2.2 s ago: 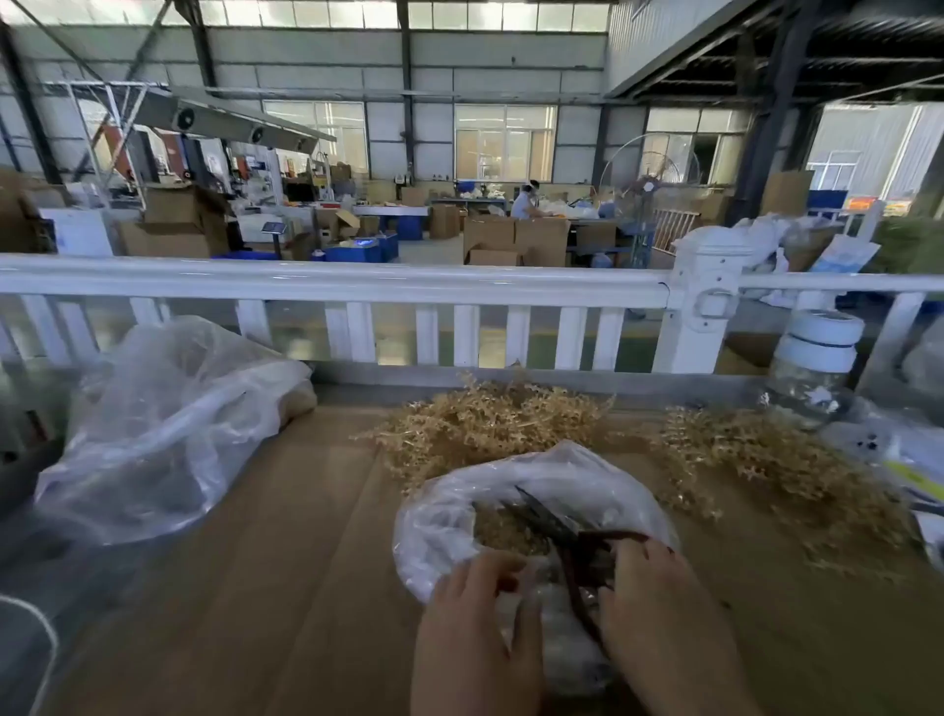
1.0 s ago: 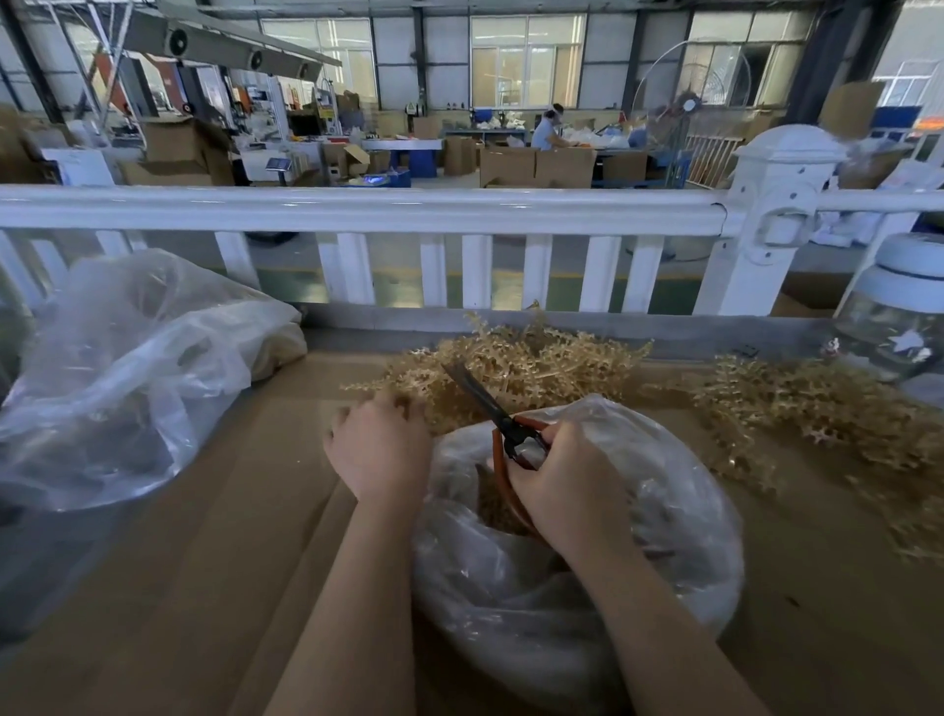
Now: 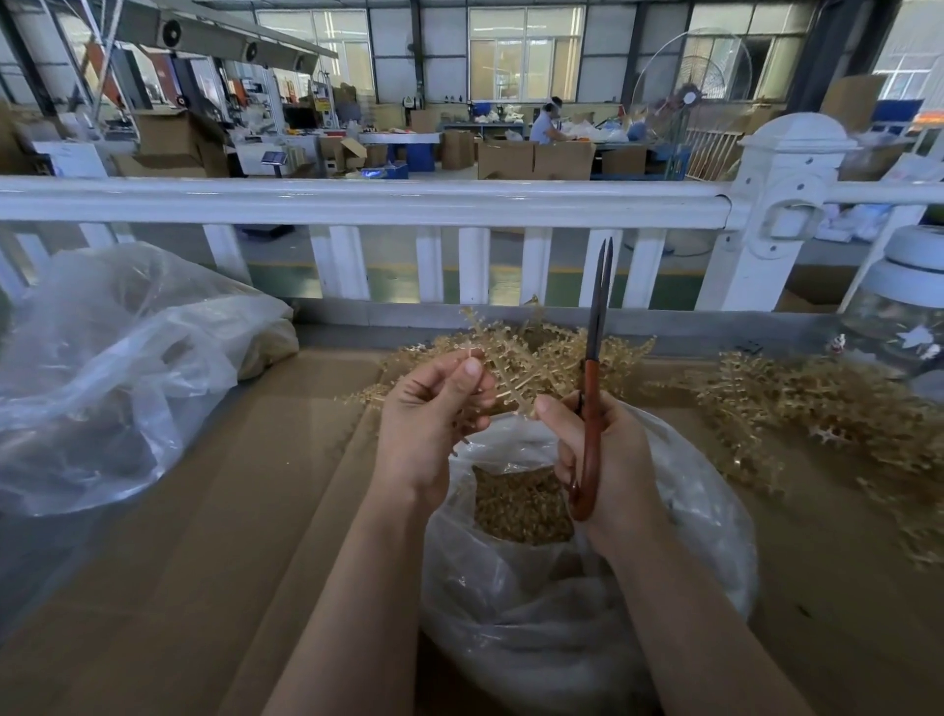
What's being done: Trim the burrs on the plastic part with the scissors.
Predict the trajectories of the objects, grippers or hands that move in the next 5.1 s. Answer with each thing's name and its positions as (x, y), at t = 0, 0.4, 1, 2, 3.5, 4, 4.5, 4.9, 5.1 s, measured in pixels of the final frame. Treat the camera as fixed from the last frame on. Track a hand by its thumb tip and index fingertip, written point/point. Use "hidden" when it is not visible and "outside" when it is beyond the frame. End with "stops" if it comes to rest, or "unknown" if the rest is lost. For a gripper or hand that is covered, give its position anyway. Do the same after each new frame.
red-handled scissors: (592, 378) (611, 380) (587, 373) (601, 378) (547, 409) (555, 430) (547, 435) stops
gold plastic leaf sprig: (516, 375) (518, 383) (488, 390) (509, 377) (501, 385) (493, 381) (480, 370) stops
left hand: (480, 367)/(483, 364) (490, 398)/(491, 380) (528, 414)/(528, 415) (543, 399)/(549, 411) (499, 408)/(505, 403) (490, 404)/(492, 405) (483, 400)/(496, 393) (488, 405)/(496, 401) (488, 403)/(496, 401)
right hand: (531, 398)/(551, 410) (554, 393)/(555, 397) (527, 405)/(548, 403) (543, 400)/(564, 400) (506, 432)/(554, 414) (520, 462)/(564, 439) (510, 472)/(561, 443) stops

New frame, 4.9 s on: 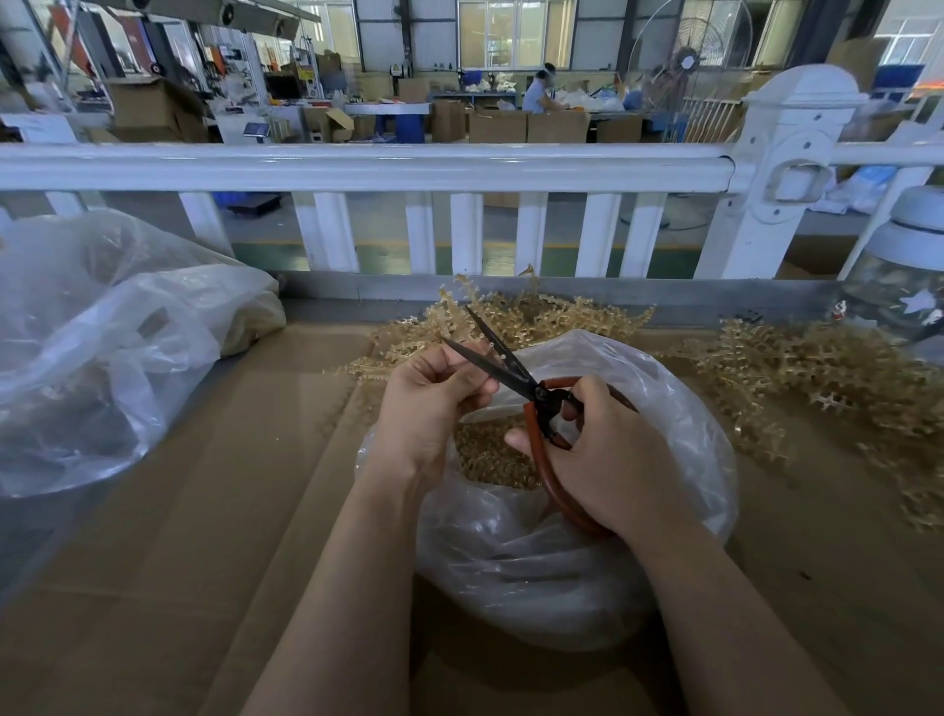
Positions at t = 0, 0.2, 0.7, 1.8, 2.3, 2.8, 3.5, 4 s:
left hand: (484, 372)/(492, 368) (484, 370)/(492, 368) (486, 366)/(497, 366) (490, 370)/(497, 364) (481, 369)/(487, 363) (496, 380)/(504, 374) (498, 382)/(505, 374) (504, 386)/(499, 375)
right hand: (505, 435)/(557, 408) (508, 434)/(558, 408) (506, 434)/(562, 414) (507, 430)/(564, 405) (505, 429)/(565, 418) (509, 426)/(568, 409) (507, 424)/(572, 417) (508, 413)/(564, 409)

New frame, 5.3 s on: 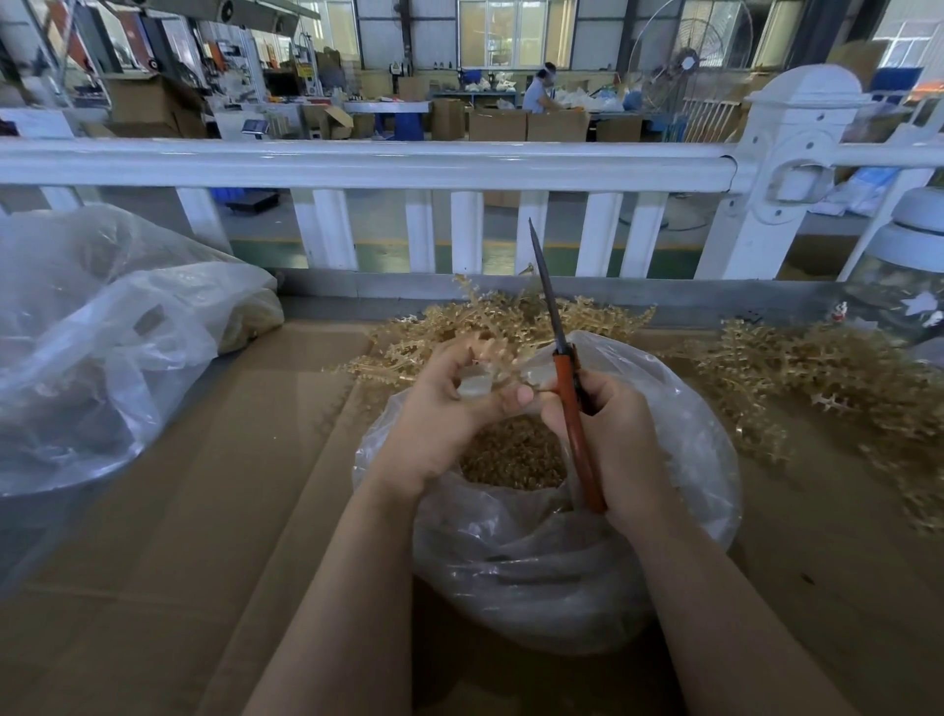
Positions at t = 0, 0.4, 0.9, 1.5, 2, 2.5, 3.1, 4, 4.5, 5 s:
red-handled scissors: (566, 369) (582, 362) (576, 363) (548, 385) (534, 402) (536, 405) (535, 404) (534, 402) (537, 402) (545, 392)
gold plastic leaf sprig: (499, 363) (495, 372) (421, 307) (451, 347) (454, 370) (455, 371) (455, 376) (465, 381) stops
left hand: (540, 395)/(513, 362) (539, 395)/(536, 385) (423, 309)/(434, 318) (483, 355)/(483, 361) (472, 379)/(486, 374) (468, 382)/(485, 372) (472, 384)/(486, 374) (480, 387)/(500, 384) (468, 353)/(479, 369) (469, 356)/(474, 367)
right hand: (526, 390)/(531, 390) (537, 382)/(538, 382) (531, 375)/(546, 402) (503, 411)/(535, 390) (498, 440)/(540, 415) (498, 440)/(535, 417) (498, 441)/(537, 414) (497, 434)/(537, 414) (501, 435)/(542, 422) (508, 423)/(557, 413)

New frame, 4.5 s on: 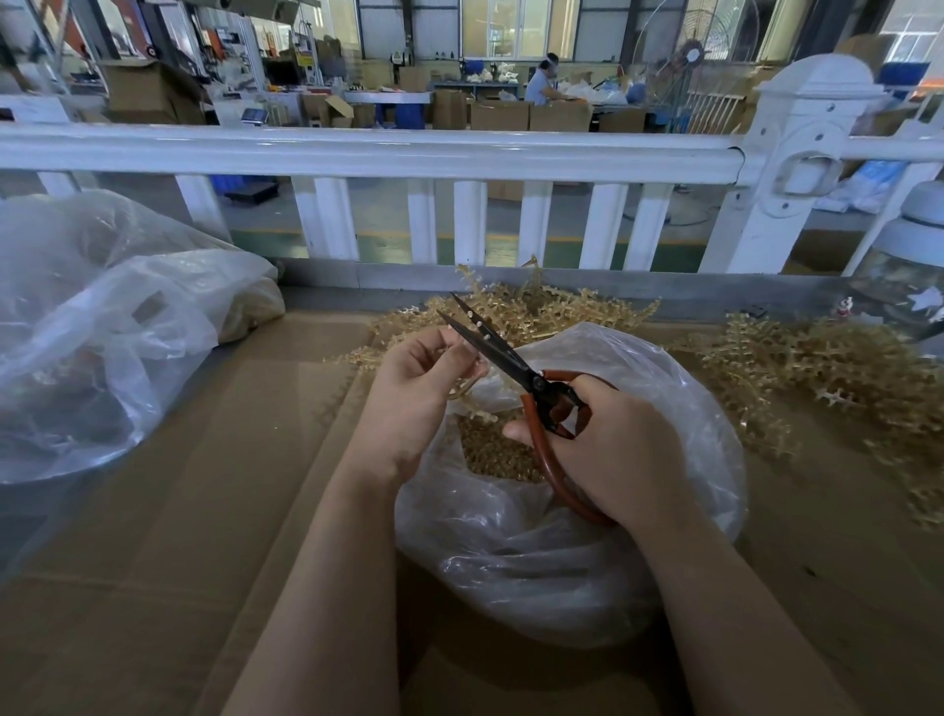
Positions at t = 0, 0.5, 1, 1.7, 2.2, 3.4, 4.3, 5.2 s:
red-handled scissors: (543, 393) (551, 383) (544, 388) (543, 388) (543, 386) (546, 385) (615, 348) (560, 375)
gold plastic leaf sprig: (472, 369) (474, 371) (479, 384) (479, 385) (482, 385) (488, 389) (504, 349) (454, 339)
left hand: (473, 343)/(484, 359) (474, 346)/(479, 358) (494, 359)/(503, 364) (488, 355)/(499, 352) (486, 351)/(497, 360) (486, 357)/(494, 364) (505, 379)/(503, 362) (490, 365)/(494, 346)
right hand: (507, 425)/(547, 413) (514, 414)/(563, 405) (509, 420)/(551, 402) (508, 419)/(551, 407) (508, 418)/(549, 410) (509, 419)/(541, 408) (565, 369)/(566, 376) (519, 398)/(546, 395)

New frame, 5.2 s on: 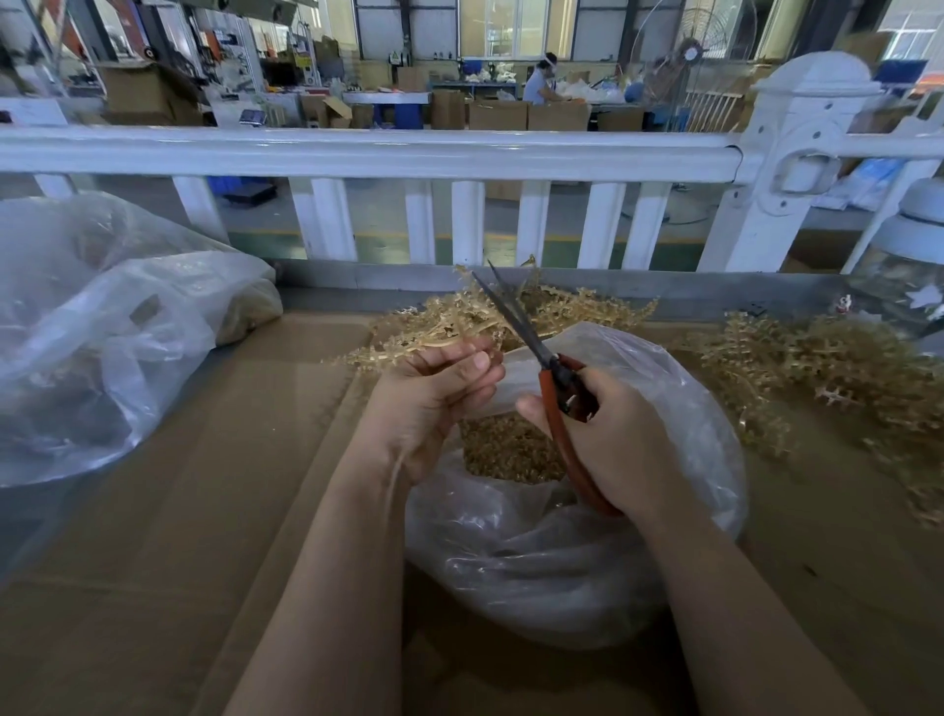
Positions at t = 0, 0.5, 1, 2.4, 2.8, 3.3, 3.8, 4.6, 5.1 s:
red-handled scissors: (556, 375) (545, 391) (542, 391) (542, 391) (543, 392) (544, 390) (543, 391) (543, 388) (559, 362)
gold plastic leaf sprig: (450, 340) (436, 333) (430, 334) (423, 333) (430, 336) (429, 340) (430, 356) (430, 343) (481, 368)
left hand: (486, 365)/(491, 346) (481, 364)/(482, 349) (490, 361)/(481, 342) (469, 360)/(464, 351) (473, 369)/(485, 359) (485, 366)/(485, 355) (475, 367)/(477, 366) (481, 360)/(484, 355) (531, 393)/(532, 374)
right hand: (516, 398)/(542, 395) (510, 417)/(536, 397) (508, 421)/(538, 396) (510, 419)/(551, 410) (508, 422)/(558, 416) (512, 419)/(554, 407) (507, 418)/(560, 418) (512, 414)/(565, 424) (528, 386)/(534, 386)

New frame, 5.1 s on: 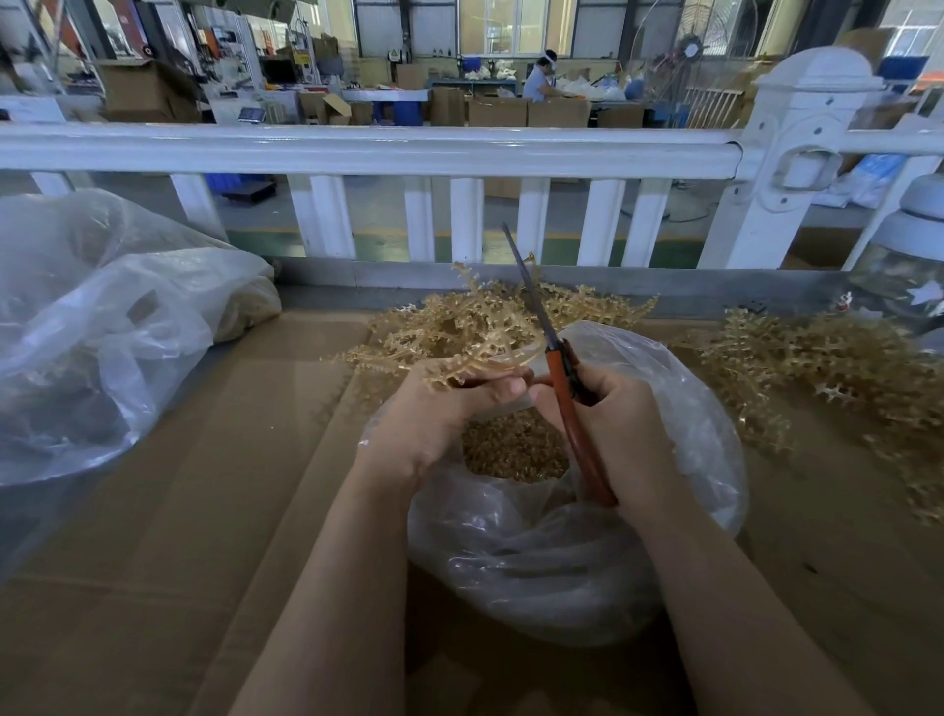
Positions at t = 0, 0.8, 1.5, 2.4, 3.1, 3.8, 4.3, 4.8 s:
red-handled scissors: (558, 360) (545, 367) (540, 388) (535, 389) (538, 389) (560, 363) (547, 371) (572, 363)
gold plastic leaf sprig: (479, 366) (485, 377) (468, 377) (465, 370) (463, 362) (489, 384) (490, 369) (485, 374)
left hand: (529, 391)/(530, 372) (501, 370)/(504, 368) (487, 363)/(485, 369) (480, 367)/(482, 362) (475, 349)/(474, 350) (493, 354)/(485, 355) (465, 341)/(474, 348) (448, 339)/(459, 349)
right hand: (527, 384)/(532, 384) (515, 394)/(527, 388) (505, 420)/(544, 403) (501, 420)/(569, 426) (506, 418)/(542, 409) (530, 386)/(540, 398) (505, 397)/(542, 388) (531, 381)/(570, 386)

